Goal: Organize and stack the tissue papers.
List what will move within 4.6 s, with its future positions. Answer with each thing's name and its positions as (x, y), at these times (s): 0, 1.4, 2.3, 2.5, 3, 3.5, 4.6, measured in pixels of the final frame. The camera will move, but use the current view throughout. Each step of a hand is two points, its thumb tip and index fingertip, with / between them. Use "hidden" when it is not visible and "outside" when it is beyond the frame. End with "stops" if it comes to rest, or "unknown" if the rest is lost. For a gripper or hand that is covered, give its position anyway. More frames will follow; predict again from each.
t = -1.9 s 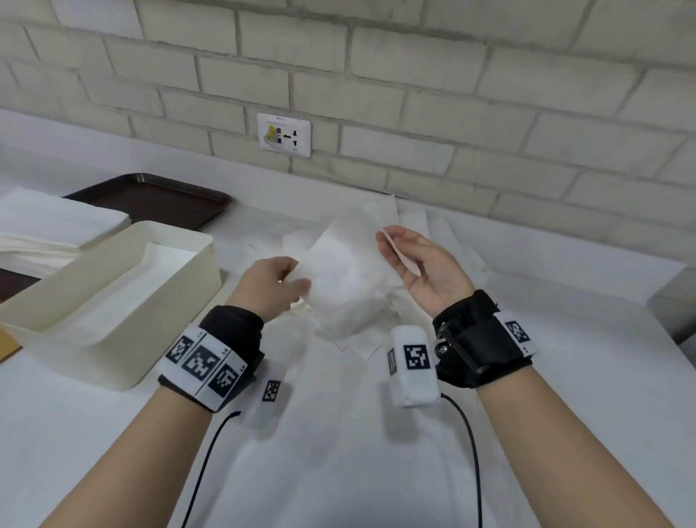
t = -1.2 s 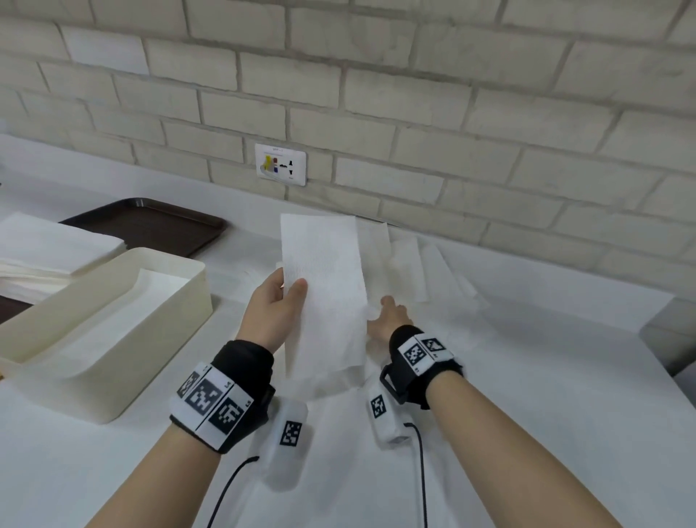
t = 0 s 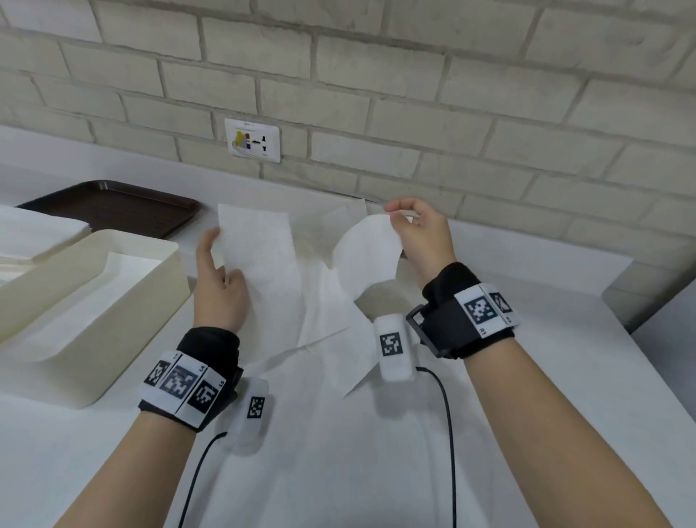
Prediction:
stack of white tissue papers: (263, 283) (293, 286) (270, 282) (279, 271) (333, 272) (314, 274) (324, 288)
left hand: (231, 271)/(221, 226) (262, 243)/(280, 268) (244, 276)/(261, 243) (296, 271)/(282, 237) (342, 285)/(333, 246) (288, 246)/(300, 263) (306, 266)/(313, 267)
right hand: (395, 217)/(384, 213) (363, 364)/(381, 341) (378, 264)/(365, 239) (371, 214)/(373, 212) (354, 190)/(366, 209) (341, 229)/(354, 214) (339, 259)/(349, 256)

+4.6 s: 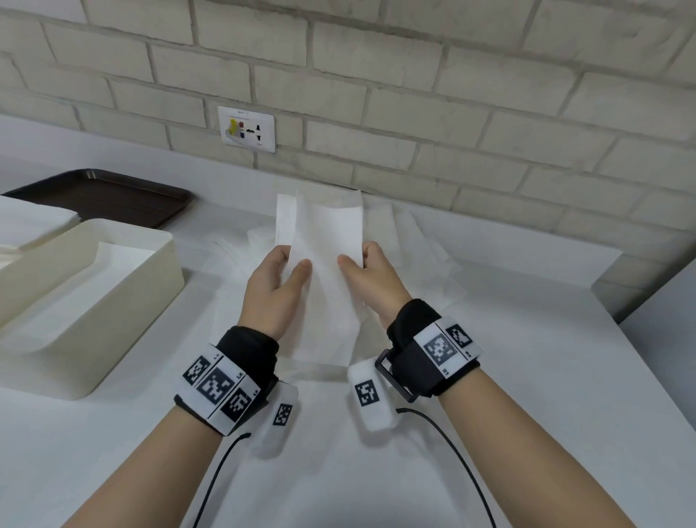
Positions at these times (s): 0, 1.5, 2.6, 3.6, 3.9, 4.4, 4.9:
stack of white tissue papers: (322, 278) (247, 287) (243, 257) (337, 294) (349, 283) (405, 262) (414, 290)
left hand: (304, 256)/(312, 256) (224, 283)/(222, 249) (215, 255)/(222, 237) (327, 252)/(333, 240) (326, 256)/(329, 244) (385, 290)/(380, 255) (391, 310)/(394, 279)
right hand: (338, 249)/(347, 246) (313, 319)/(314, 318) (373, 226)/(363, 214) (340, 206)/(338, 201) (364, 242)/(401, 216) (418, 282)/(429, 265) (421, 313)/(432, 292)

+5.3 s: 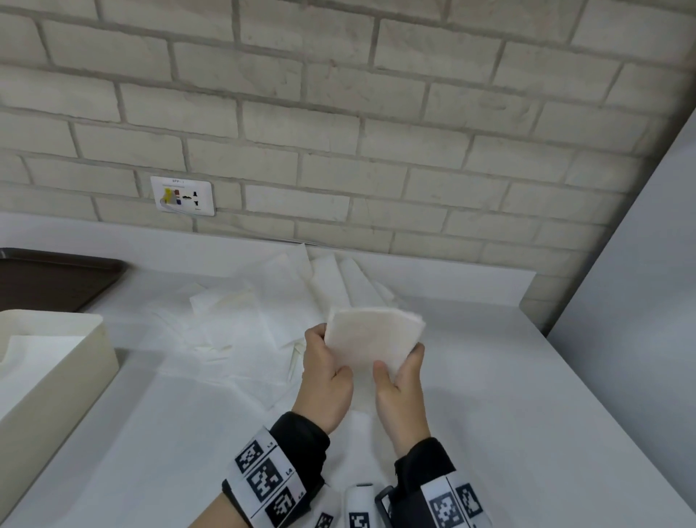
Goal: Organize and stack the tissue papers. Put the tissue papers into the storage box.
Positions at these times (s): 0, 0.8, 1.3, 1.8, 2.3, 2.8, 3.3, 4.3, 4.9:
stack of white tissue papers: (370, 343) (332, 369) (318, 394) (312, 390) (305, 351) (263, 340) (200, 355) (101, 364) outside
left hand: (342, 359)/(341, 332) (291, 351)/(299, 340) (269, 387)/(281, 376) (271, 388)/(283, 390) (280, 341)/(280, 336) (217, 316)/(235, 320) (185, 350)/(171, 330) (106, 387)/(75, 319) outside
right hand: (376, 360)/(385, 344) (377, 364)/(349, 338) (350, 373)/(332, 359) (348, 373)/(325, 360) (324, 340)/(320, 330) (279, 331)/(284, 321) (222, 344)/(224, 329) (152, 278)/(133, 255) (64, 298)/(38, 273)

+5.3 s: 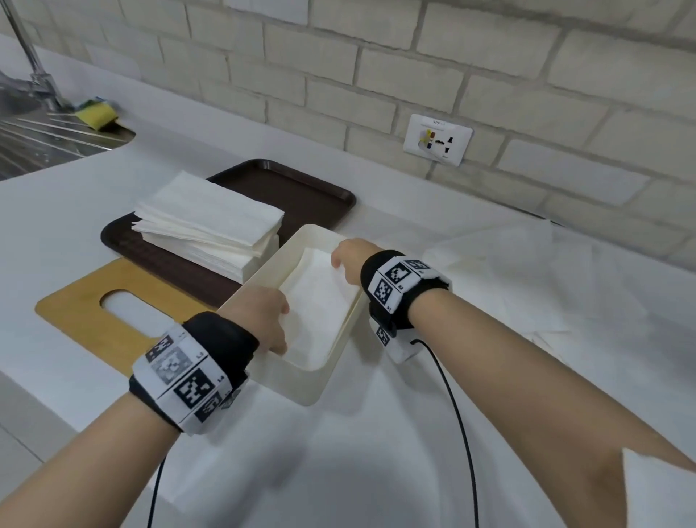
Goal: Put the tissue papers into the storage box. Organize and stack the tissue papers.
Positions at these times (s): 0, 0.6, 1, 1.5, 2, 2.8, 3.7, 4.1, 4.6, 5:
stack of white tissue papers: hidden hidden hidden (517, 360) (548, 384) (547, 343) (653, 362) (644, 378) (575, 363) (555, 360)
left hand: (283, 345)/(285, 302) (294, 342)/(301, 330) (312, 302)/(303, 312) (496, 330)/(490, 337) (500, 360)/(495, 337) (487, 286)/(497, 294) (550, 283)/(560, 292) (578, 316)/(602, 329) (512, 303)/(515, 321) (494, 319)/(507, 313)
right hand: (348, 267)/(338, 261) (339, 286)/(322, 279) (355, 252)/(344, 243) (515, 391)/(506, 354) (519, 346)/(520, 357) (560, 316)/(542, 304) (678, 279)/(651, 289) (639, 291)/(615, 307) (586, 401)/(582, 360) (587, 385)/(568, 363)

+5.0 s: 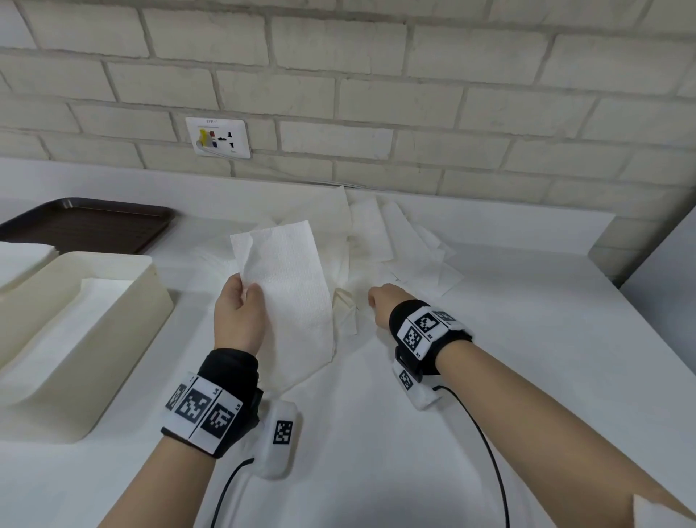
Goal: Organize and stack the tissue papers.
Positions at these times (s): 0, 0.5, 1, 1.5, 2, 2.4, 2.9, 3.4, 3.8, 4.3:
stack of white tissue papers: (286, 305) (284, 312) (259, 288) (308, 296) (270, 304) (260, 310) (250, 305) stops
left hand: (253, 287)/(265, 278) (247, 291)/(230, 248) (226, 277)/(247, 251) (290, 261)/(302, 262) (240, 280)/(230, 247) (235, 285)/(246, 257) (246, 292)/(233, 259) stops
right hand: (384, 317)/(374, 305) (383, 305)/(372, 302) (353, 225)/(348, 212) (323, 224)/(334, 223) (340, 344)/(326, 310) (341, 327)/(331, 316) (328, 334)/(321, 316) (336, 305)/(331, 304) (339, 330)/(333, 334) (322, 337)/(313, 325)

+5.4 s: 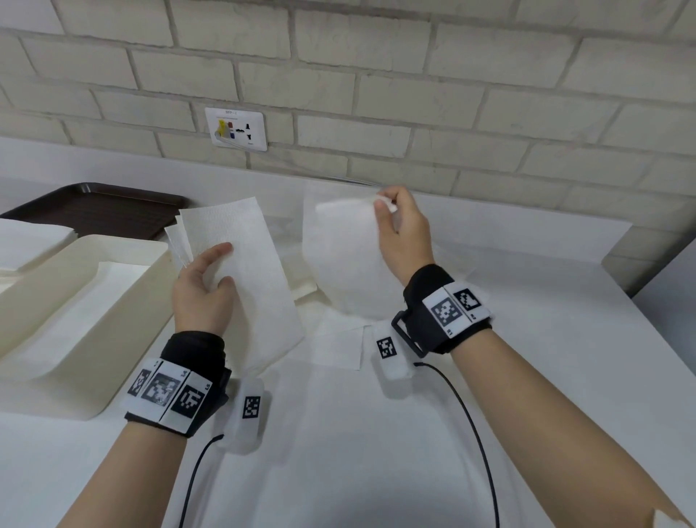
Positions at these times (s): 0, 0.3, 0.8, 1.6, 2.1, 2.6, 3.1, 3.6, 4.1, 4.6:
stack of white tissue papers: (239, 283) (259, 272) (327, 255) (351, 280) (352, 296) (331, 277) (320, 274) (187, 238) (178, 265) (197, 278)
left hand: (224, 280)/(231, 243) (245, 238)/(260, 227) (295, 225)/(306, 240) (331, 256)/(322, 228) (329, 283)/(318, 229) (325, 263)/(270, 215) (309, 286)/(294, 254) (180, 281)/(155, 245) (156, 299)/(135, 264) (167, 308)/(166, 271)
right hand: (379, 198)/(373, 198) (400, 159)/(397, 159) (394, 164)/(393, 161) (377, 222)/(382, 231) (389, 217)/(375, 224) (354, 251)/(355, 241) (334, 265)/(346, 243) (224, 272)/(228, 251) (206, 286)/(216, 265) (215, 296)/(220, 277)

